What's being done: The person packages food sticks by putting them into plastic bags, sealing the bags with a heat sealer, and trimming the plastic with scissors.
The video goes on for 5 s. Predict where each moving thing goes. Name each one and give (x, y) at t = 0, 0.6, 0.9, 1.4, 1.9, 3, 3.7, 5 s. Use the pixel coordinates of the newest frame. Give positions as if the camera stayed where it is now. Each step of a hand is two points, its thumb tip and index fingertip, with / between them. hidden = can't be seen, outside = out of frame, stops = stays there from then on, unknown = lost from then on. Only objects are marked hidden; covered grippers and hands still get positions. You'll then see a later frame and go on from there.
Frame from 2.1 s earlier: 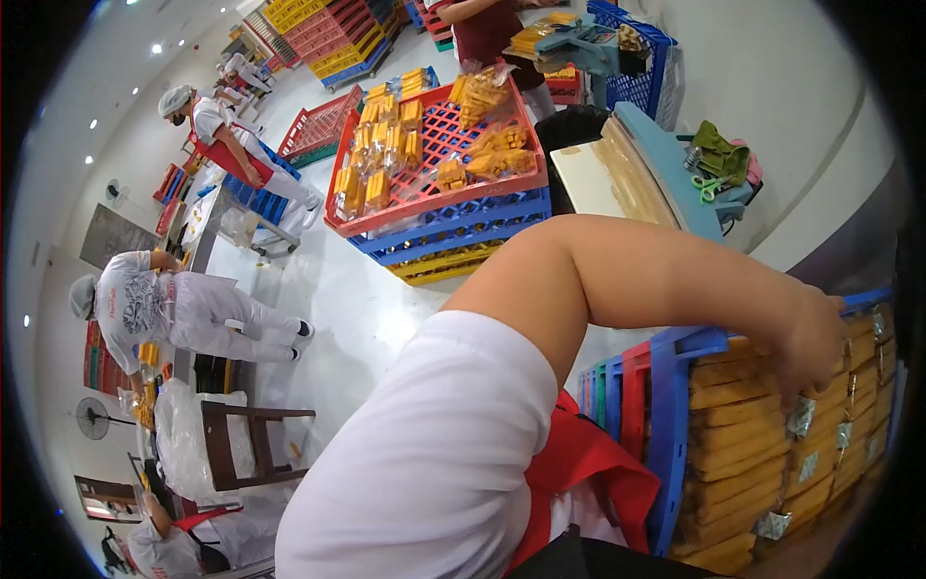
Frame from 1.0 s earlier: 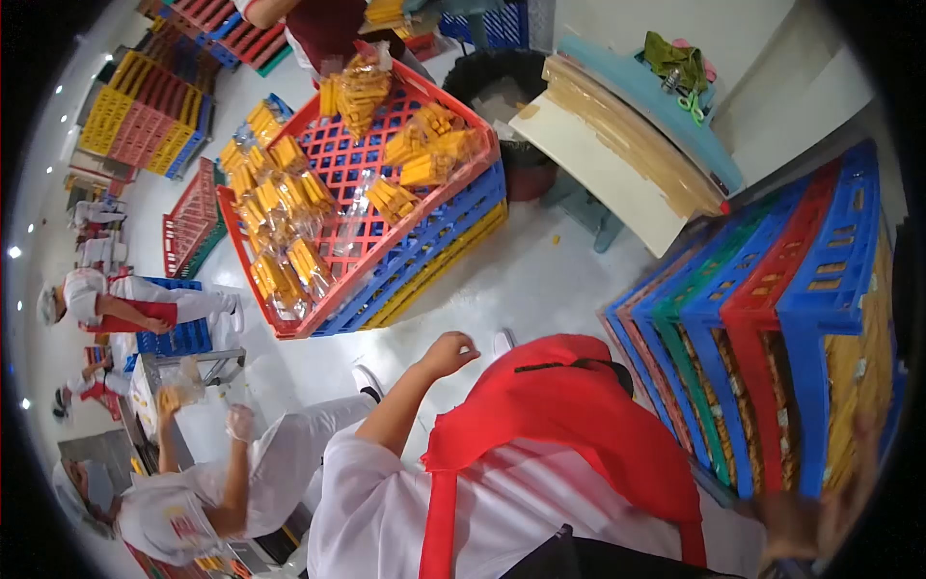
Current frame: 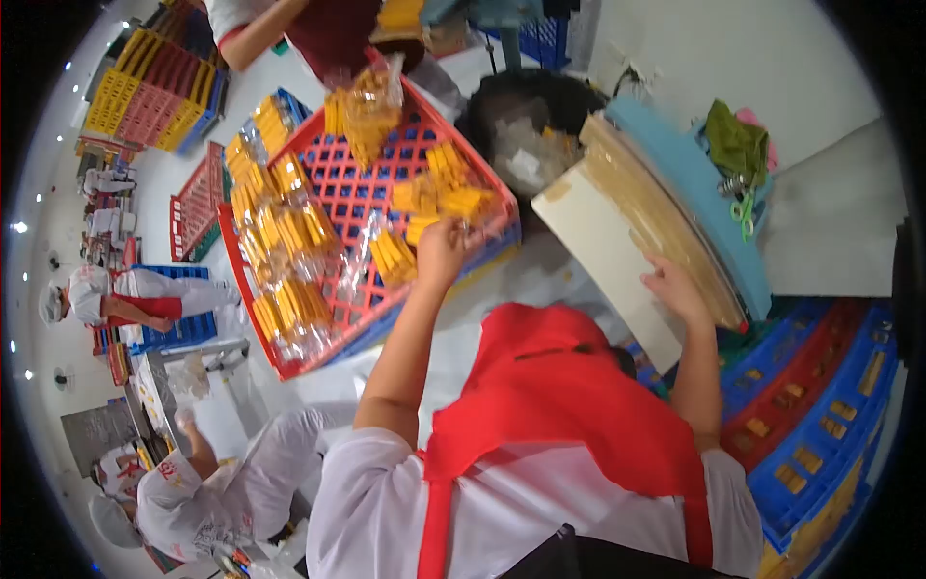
clear bag of yellow food sticks: (446, 164) (444, 147) (422, 161) (495, 175) (505, 122) (508, 127) (619, 161) (626, 239)
left hand: (463, 232)/(457, 224) (416, 124)/(415, 124) (385, 109)/(385, 106) (415, 41)/(437, 49) (488, 112)/(441, 56) (511, 104)/(467, 79) (604, 140)/(599, 95) (640, 202)/(642, 197)
right hand: (646, 282)/(648, 263) (659, 257)/(660, 243) (534, 156)/(515, 141) (508, 183)/(457, 177) (525, 139)/(518, 90) (540, 166)/(551, 112) (647, 157)/(661, 129) (672, 227)/(669, 229)

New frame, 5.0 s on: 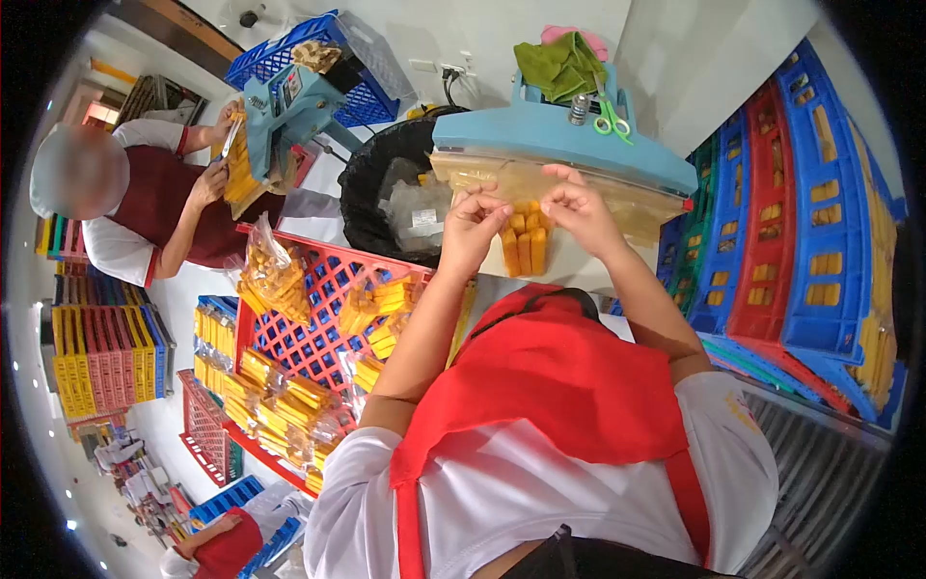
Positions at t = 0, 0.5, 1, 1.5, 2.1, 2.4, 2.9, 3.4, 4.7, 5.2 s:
clear bag of yellow food sticks: (524, 239) (521, 245) (527, 246) (531, 251) (542, 246) (549, 246) (560, 245) (565, 241) (540, 210) (543, 236)
left hand: (505, 208)/(504, 202) (505, 220)/(504, 218) (503, 198)/(504, 199) (520, 212)/(529, 201) (541, 210)/(547, 195) (546, 211)/(554, 192) (556, 208)/(568, 194) (562, 202)/(573, 189) (518, 200)/(515, 189) (520, 198)/(524, 200)
right hand: (547, 203)/(546, 206) (545, 219)/(545, 217) (541, 198)/(552, 191) (547, 199)/(542, 195) (550, 206)/(546, 213) (560, 202)/(556, 209) (565, 200)/(559, 207) (583, 200)/(576, 202) (555, 192)/(555, 189) (561, 204)/(557, 202)

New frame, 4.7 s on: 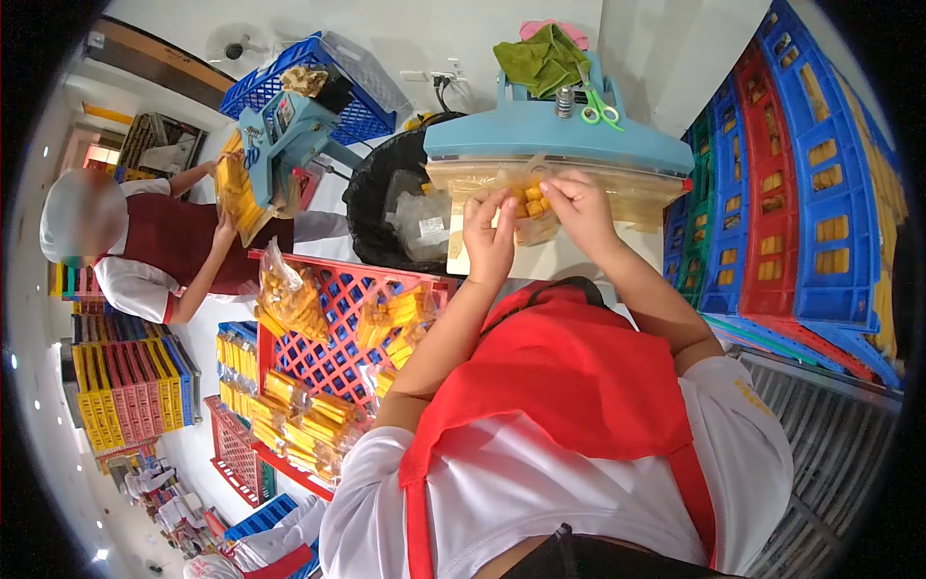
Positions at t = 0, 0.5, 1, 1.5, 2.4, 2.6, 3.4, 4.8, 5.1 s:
clear bag of yellow food sticks: (532, 208) (539, 234) (535, 248) (542, 255) (546, 243) (545, 246) (547, 247) (557, 237) (529, 230)
left hand: (509, 202)/(505, 191) (511, 199)/(515, 200) (515, 198)/(520, 198) (514, 205)/(518, 204) (529, 210)/(537, 200) (526, 208)/(530, 196) (525, 203)/(528, 196) (540, 205)/(543, 196) (518, 202)/(514, 190)
right hand: (545, 189)/(545, 186) (553, 200)/(549, 199) (550, 202)/(546, 199) (558, 202)/(564, 197) (550, 205)/(541, 191) (556, 205)/(549, 193) (560, 205)/(553, 196) (574, 192)/(571, 196) (545, 185)/(546, 190)

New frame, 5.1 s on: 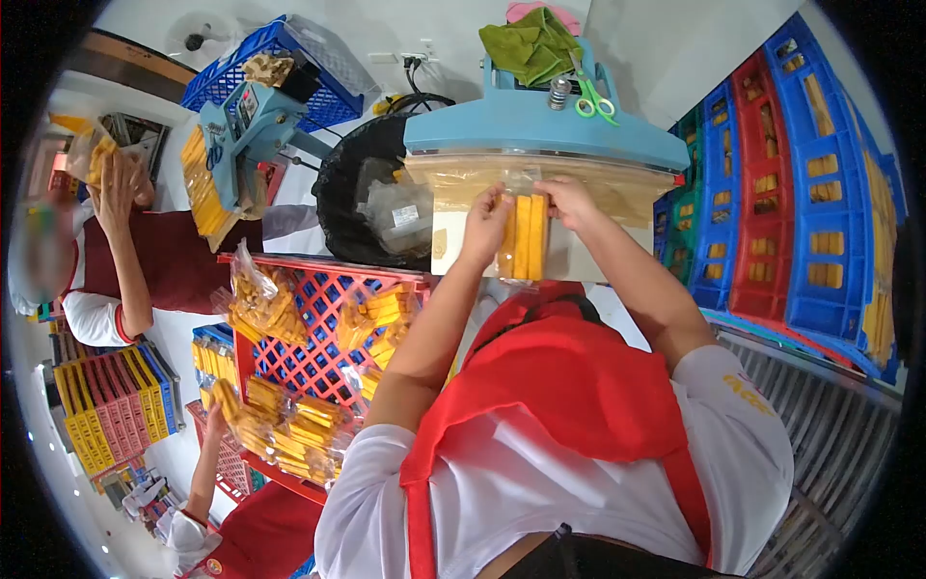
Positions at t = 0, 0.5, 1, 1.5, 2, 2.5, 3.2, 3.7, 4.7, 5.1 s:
clear bag of yellow food sticks: (524, 234) (472, 206) (451, 204) stops
clear bag of yellow food sticks: (353, 324) (353, 324) (353, 324) (353, 324) (349, 328) (304, 294) (377, 201) (379, 206) (543, 174) (562, 187)
left hand: (507, 199)/(502, 185) (451, 172)/(444, 165) (456, 241)/(427, 208) (439, 255)/(408, 228) (359, 332)/(346, 316) (259, 336)/(262, 336) (225, 240)/(249, 191) (310, 254)/(288, 185) (543, 201)/(515, 157) (554, 197)/(546, 179)
right hand: (534, 180)/(536, 185) (480, 184)/(484, 172) (459, 182)/(459, 172) (461, 198)/(463, 178) (510, 219)/(506, 211) (430, 266)/(421, 266) (471, 201)/(401, 211) (465, 238)/(408, 196) (568, 203)/(573, 164) (592, 201)/(588, 189)

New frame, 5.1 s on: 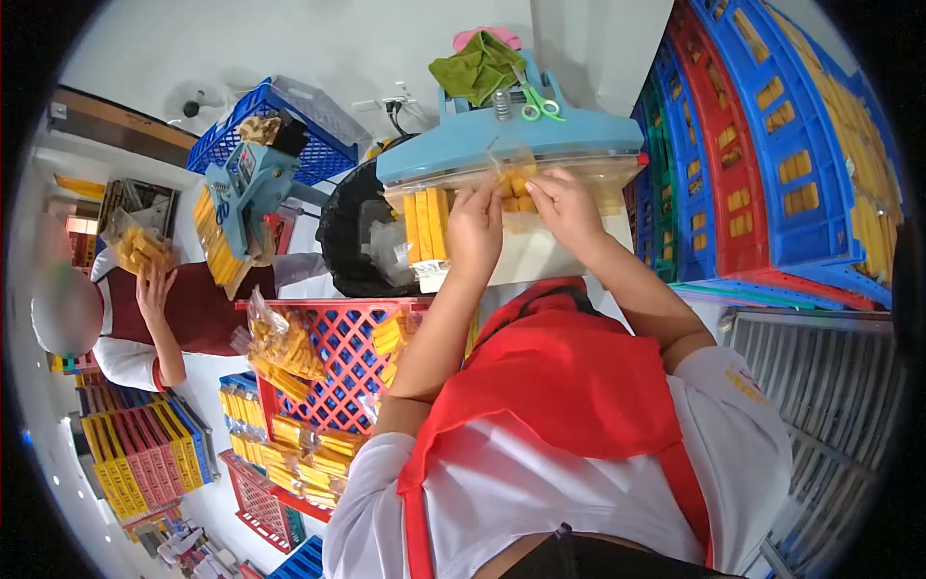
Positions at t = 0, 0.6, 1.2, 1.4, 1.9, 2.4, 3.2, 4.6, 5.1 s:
clear bag of yellow food sticks: (517, 188) (530, 243) (534, 246) (535, 247) (540, 256) (540, 252) (531, 213) (470, 218) (470, 218)
left hand: (498, 194)/(489, 181) (504, 203)/(508, 201) (514, 216)/(520, 207) (522, 221)/(528, 209) (527, 227)/(536, 218) (522, 217)/(525, 211) (515, 176)/(505, 169) (385, 288)/(377, 276) (418, 330)/(403, 307)
right hand: (533, 190)/(529, 181) (538, 202)/(535, 199) (544, 209)/(538, 204) (549, 210)/(541, 206) (547, 211)/(540, 209) (551, 210)/(547, 215) (537, 179)/(538, 173) (506, 187)/(513, 181) (522, 215)/(521, 212)

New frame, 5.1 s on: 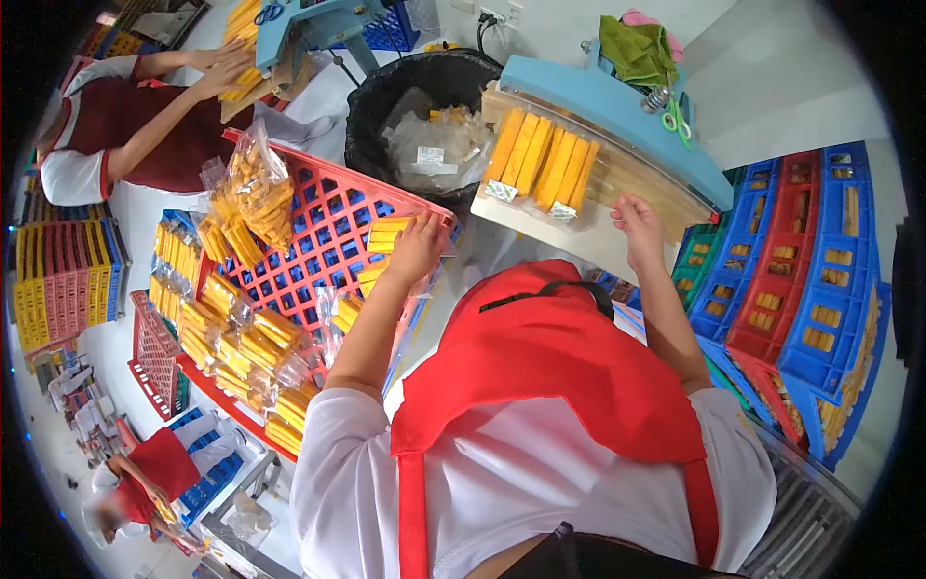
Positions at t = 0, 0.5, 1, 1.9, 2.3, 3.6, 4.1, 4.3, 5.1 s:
clear bag of yellow food sticks: (395, 234) (364, 205) (430, 148) (621, 162) (643, 197) (649, 249) (659, 253) (658, 252) (652, 263)
left hand: (440, 247)/(435, 215) (304, 200)/(321, 193) (310, 142)/(361, 92) (659, 176)/(650, 114) (665, 219)/(658, 176) (691, 227)/(690, 230) (699, 222)/(697, 223) (701, 223)/(699, 215) (688, 241)/(692, 233)
right hand: (623, 201)/(617, 196) (583, 198)/(569, 192) (524, 157)/(472, 157) (680, 210)/(693, 149) (687, 226)/(707, 201) (707, 253)/(706, 252) (716, 246)/(726, 227) (713, 244)/(724, 224) (710, 250)/(715, 231)

